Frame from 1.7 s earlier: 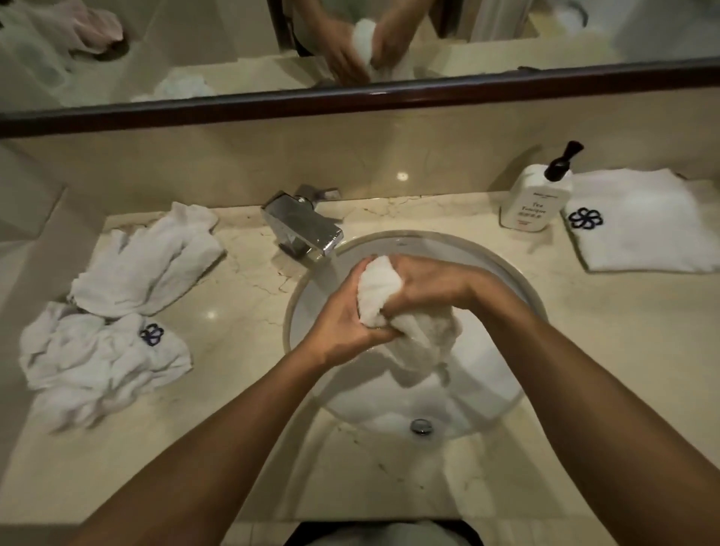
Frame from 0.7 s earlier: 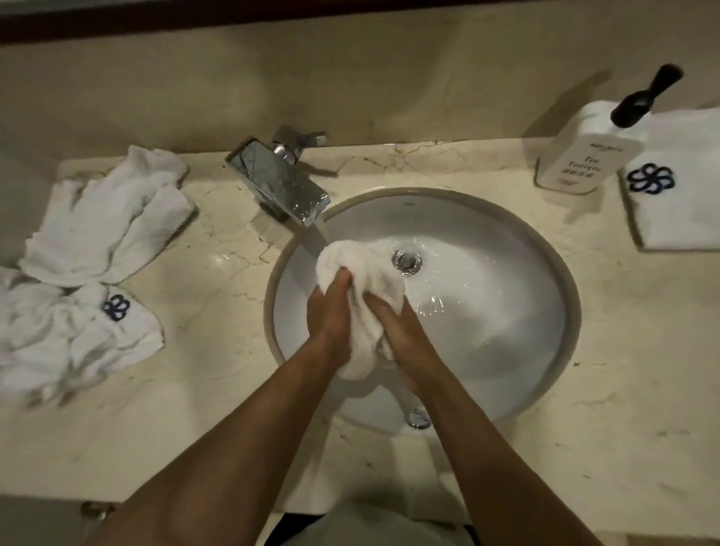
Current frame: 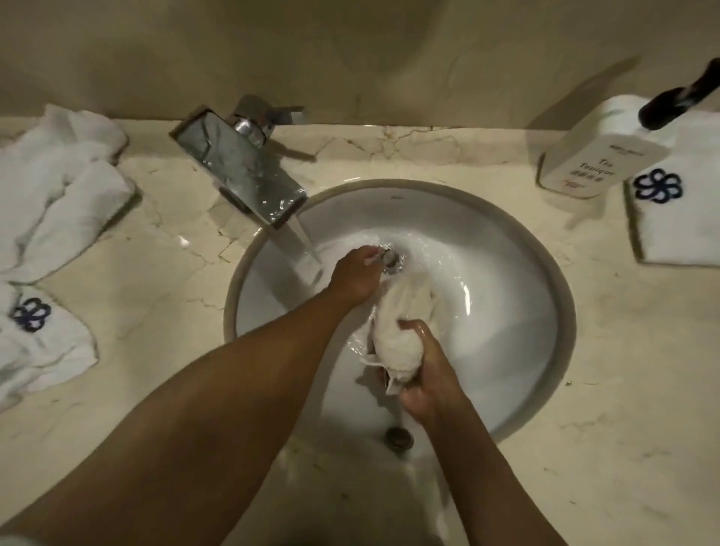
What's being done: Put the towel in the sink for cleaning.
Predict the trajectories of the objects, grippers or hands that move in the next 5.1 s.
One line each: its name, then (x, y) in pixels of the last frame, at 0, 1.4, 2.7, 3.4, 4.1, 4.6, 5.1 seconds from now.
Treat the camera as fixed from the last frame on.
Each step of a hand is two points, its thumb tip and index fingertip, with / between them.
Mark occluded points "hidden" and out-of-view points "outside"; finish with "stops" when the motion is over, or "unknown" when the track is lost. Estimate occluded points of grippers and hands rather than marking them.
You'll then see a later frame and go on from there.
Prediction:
wet white towel: (399, 329) (347, 347) (339, 314) (351, 303) (345, 332) (338, 327) (354, 343)
left hand: (386, 258)/(386, 257) (347, 271)/(346, 285) (311, 285)/(329, 287) (340, 273)/(374, 286) (308, 297)/(315, 312) (350, 312)/(358, 314) (314, 358)/(329, 316)
right hand: (388, 324)/(376, 325) (315, 378)/(316, 376) (365, 279)/(397, 266) (341, 278)/(358, 248) (375, 285)/(388, 285) (310, 326)/(331, 293) (393, 305)/(383, 321)

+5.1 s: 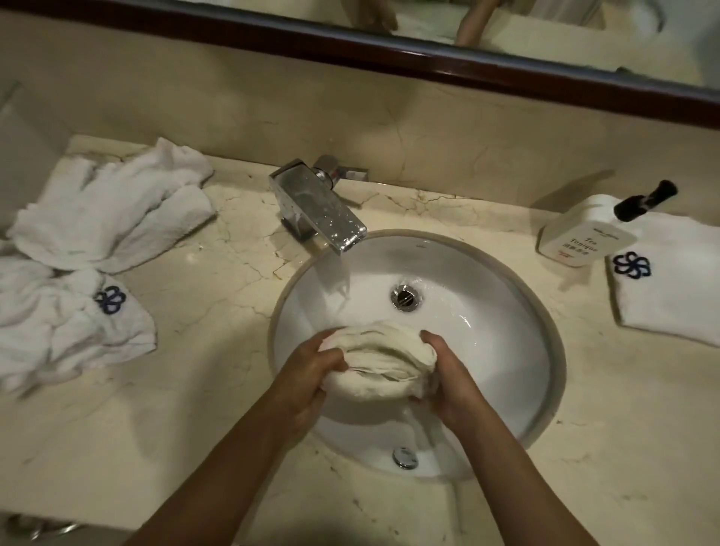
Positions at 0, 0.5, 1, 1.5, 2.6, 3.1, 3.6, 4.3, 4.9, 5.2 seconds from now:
wet white towel: (378, 361) (352, 356) (356, 353) (359, 337) hidden hidden (361, 327) (373, 319) stops
left hand: (349, 366)/(361, 335) (345, 315)/(344, 330) (343, 320)/(349, 313) (344, 298)/(329, 301) unknown
right hand: (414, 334)/(400, 349) (377, 329)/(357, 344) (354, 363)/(375, 306) (365, 286)/(371, 280) unknown

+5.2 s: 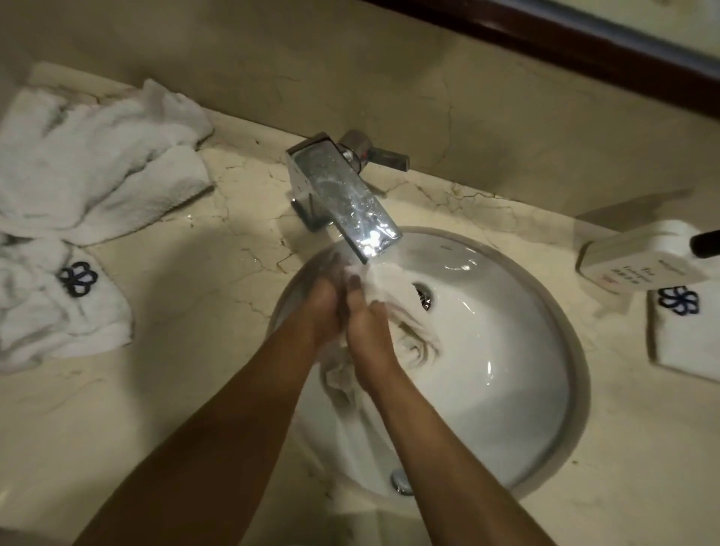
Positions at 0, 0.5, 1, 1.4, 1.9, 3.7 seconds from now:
wet white towel: (391, 326) (390, 332) (385, 320) (388, 331) (369, 339) (365, 329)
left hand: (348, 261)/(362, 267) (379, 264)/(369, 274) (334, 287)/(345, 298) (322, 306)/(313, 298) (342, 321)/(360, 327) (353, 288)/(356, 305)
right hand: (350, 277)/(330, 299) (381, 272)/(355, 279) (343, 265)/(323, 273) (357, 274)/(337, 284) (412, 277)/(370, 291) (364, 273)/(357, 283)

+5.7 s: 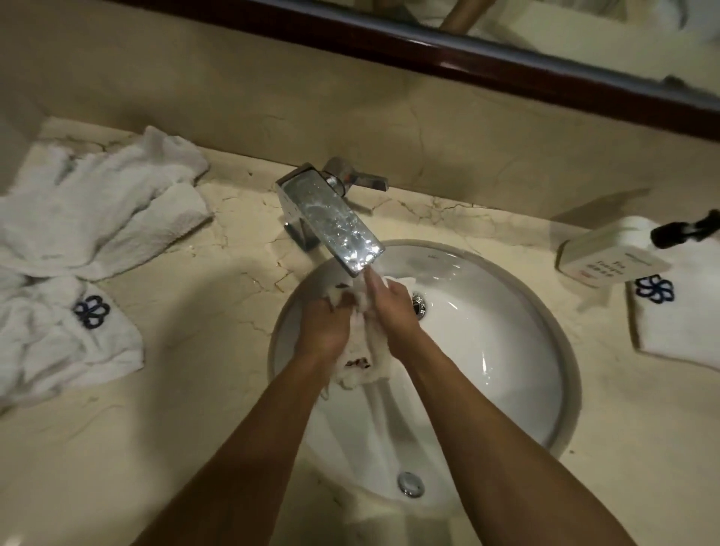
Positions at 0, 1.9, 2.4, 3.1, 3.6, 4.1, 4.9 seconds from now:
wet white towel: (362, 335) (352, 339) (362, 345) (348, 355) (364, 346) (353, 353) (349, 361)
left hand: (350, 293)/(356, 308) (350, 307)/(358, 309) (355, 328)/(369, 340) (347, 302)/(360, 313) (353, 298)/(366, 321) (344, 313)/(352, 317) (341, 314)/(350, 324)
right hand: (364, 268)/(351, 286) (356, 290)/(340, 295) (364, 315)/(355, 325) (345, 299)/(344, 308) (350, 299)/(334, 318) (353, 288)/(337, 307) (342, 328)/(334, 330)

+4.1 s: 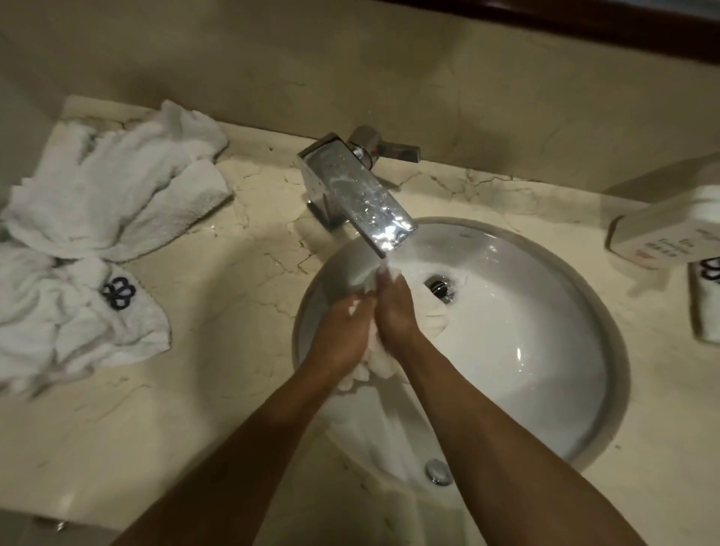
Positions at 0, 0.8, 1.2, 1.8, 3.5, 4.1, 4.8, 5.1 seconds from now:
wet white towel: (379, 338) (376, 345) (388, 340) (381, 338) (411, 345) (390, 329) (367, 315) (394, 321)
left hand: (371, 296)/(378, 300) (366, 296)/(377, 307) (367, 280)/(365, 284) (367, 275)/(379, 279) (363, 320)/(377, 321) (377, 273)/(391, 282) (368, 275)/(379, 287) (385, 298)/(391, 298)
right hand: (379, 270)/(363, 289) (368, 311)/(360, 314) (374, 270)/(368, 273) (396, 320)/(378, 324) (477, 310)/(451, 312) (383, 270)/(375, 284) (369, 264)/(347, 266) (424, 280)/(392, 281)

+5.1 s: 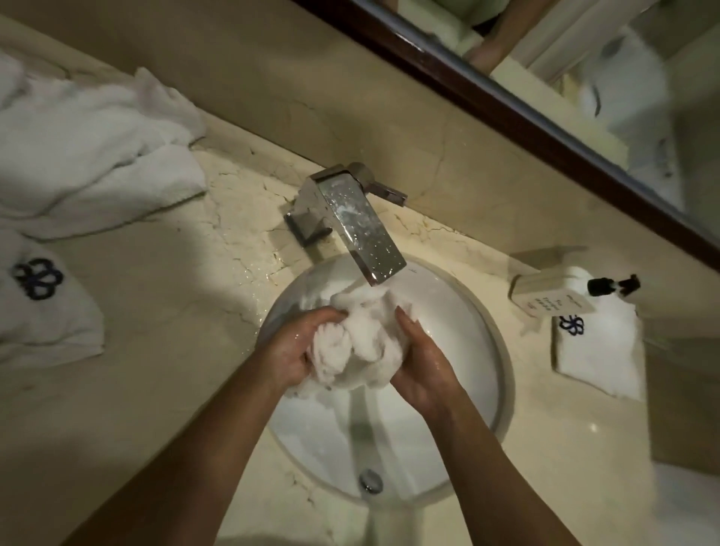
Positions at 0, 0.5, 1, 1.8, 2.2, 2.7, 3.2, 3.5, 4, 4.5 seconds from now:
wet white towel: (357, 341) (392, 351) (511, 337) (440, 393) (415, 381) (459, 398) (454, 379) (457, 374) (365, 368) (417, 375)
left hand: (353, 319)/(353, 319) (410, 335)/(386, 289) (523, 370)/(502, 320) (496, 330)/(504, 344) (397, 345)/(406, 355) (451, 357)/(469, 324) (499, 358)/(517, 319) (507, 299)/(539, 319) (329, 316)/(358, 301) (400, 387)/(395, 294)
right hand: (390, 307)/(359, 304) (386, 338)/(387, 311) (573, 296)/(532, 263) (456, 379)/(418, 349) (430, 375)/(413, 347) (450, 399)/(469, 317) (448, 367)/(447, 325) (397, 415)/(428, 356) (372, 380)/(383, 329) (394, 363)/(382, 343)

